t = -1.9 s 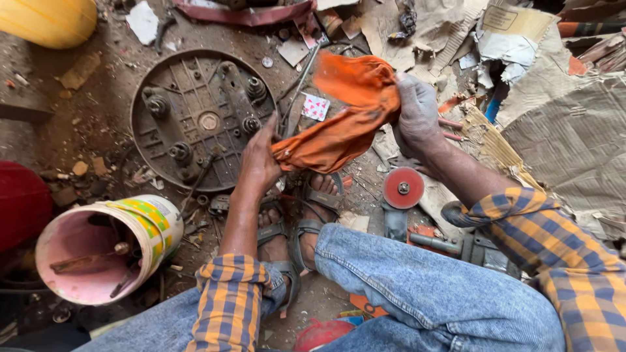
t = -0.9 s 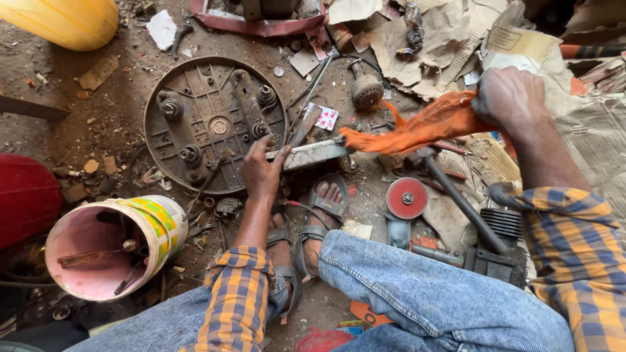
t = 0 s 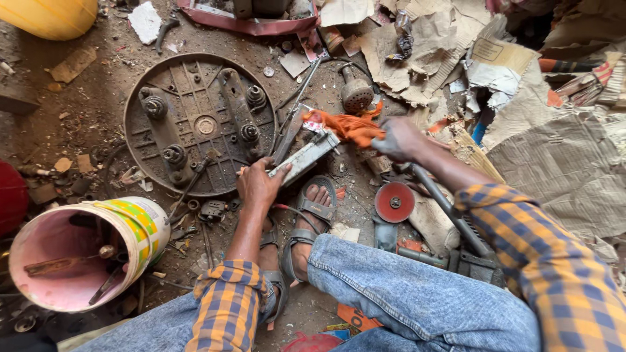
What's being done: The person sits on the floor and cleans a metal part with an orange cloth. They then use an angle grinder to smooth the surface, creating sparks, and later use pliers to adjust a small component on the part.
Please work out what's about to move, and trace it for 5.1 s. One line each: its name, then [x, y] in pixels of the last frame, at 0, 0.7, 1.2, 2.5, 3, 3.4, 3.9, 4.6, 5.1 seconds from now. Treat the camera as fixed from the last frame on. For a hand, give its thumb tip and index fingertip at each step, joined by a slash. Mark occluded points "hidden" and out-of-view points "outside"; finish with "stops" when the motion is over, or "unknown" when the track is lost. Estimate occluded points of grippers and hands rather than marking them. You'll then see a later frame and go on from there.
orange cloth: [352, 127] [339, 159] [335, 131] [335, 160] [336, 151] [332, 147] [331, 161] [335, 151] [334, 163]
long grey metal part: [307, 157] [307, 156] [308, 157] [302, 163] [295, 166] [291, 175] [296, 175] stops
left hand: [288, 164]/[270, 158] [282, 159]/[271, 160] [284, 162]/[272, 161] [292, 166]/[268, 158] [250, 159]/[232, 128] [260, 209]/[251, 199] [265, 204]/[257, 197] [264, 203]/[256, 194] [265, 201]/[257, 190]
right hand: [373, 141]/[388, 144] [342, 150]/[337, 156] [338, 157]/[345, 156] [333, 156]/[333, 160] [332, 153]/[339, 158] [331, 168]/[332, 166] [333, 161]/[331, 166] [337, 169]/[336, 168] [337, 157]/[332, 164]

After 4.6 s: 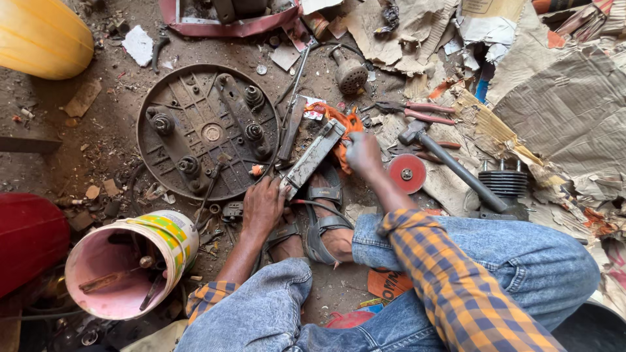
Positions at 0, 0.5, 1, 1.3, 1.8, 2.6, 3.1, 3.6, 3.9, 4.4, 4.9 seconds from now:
orange cloth: [344, 129] [346, 140] [349, 116] [344, 138] [350, 134] [358, 138] [350, 141] [348, 128] [348, 144] stops
right hand: [350, 145]/[349, 145] [348, 134]/[344, 142] [346, 138]/[351, 131] [343, 137]/[347, 139] [348, 143]/[356, 137] [375, 134]/[378, 132] [358, 134]/[356, 137] [347, 147]/[355, 139] [345, 145]/[348, 142] stops

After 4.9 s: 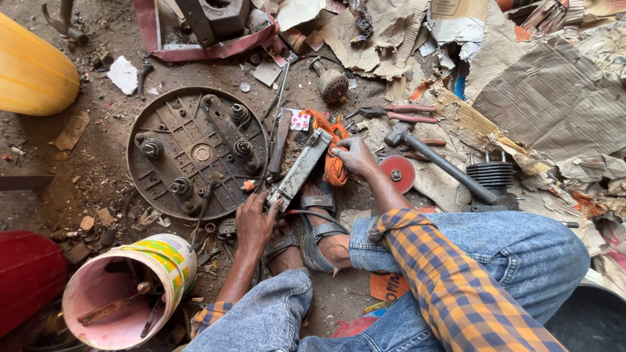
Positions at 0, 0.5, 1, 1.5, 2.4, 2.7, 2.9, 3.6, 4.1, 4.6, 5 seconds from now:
orange cloth: [335, 152] [334, 153] [332, 153] [332, 125] [340, 139] [336, 151] [333, 154] [334, 148] [335, 150] [334, 145] [338, 128]
right hand: [331, 152]/[334, 149] [334, 147]/[335, 146] [332, 152]/[338, 146] [338, 152]/[339, 143] [347, 133]/[358, 125] [346, 135]/[337, 143] [337, 142]/[332, 142] [336, 151]/[334, 148] [336, 151]/[336, 151] [336, 147]/[334, 150] [335, 155]/[340, 146]

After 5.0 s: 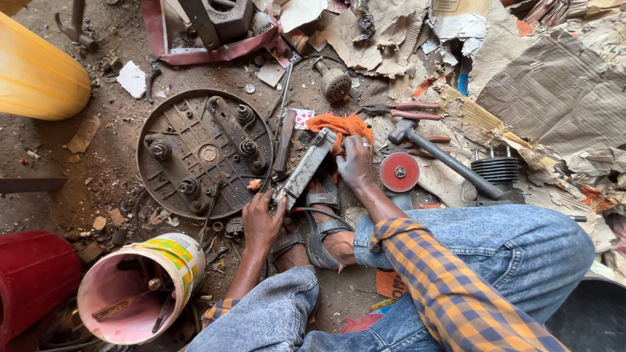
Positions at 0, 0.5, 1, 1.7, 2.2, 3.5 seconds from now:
orange cloth: [343, 128] [344, 130] [338, 130] [345, 153] [337, 157] [343, 151]
right hand: [341, 155]/[345, 146] [343, 152]/[346, 145] [339, 151]/[342, 148] [358, 141]/[350, 131] [343, 148]/[342, 135] [358, 141]/[352, 139]

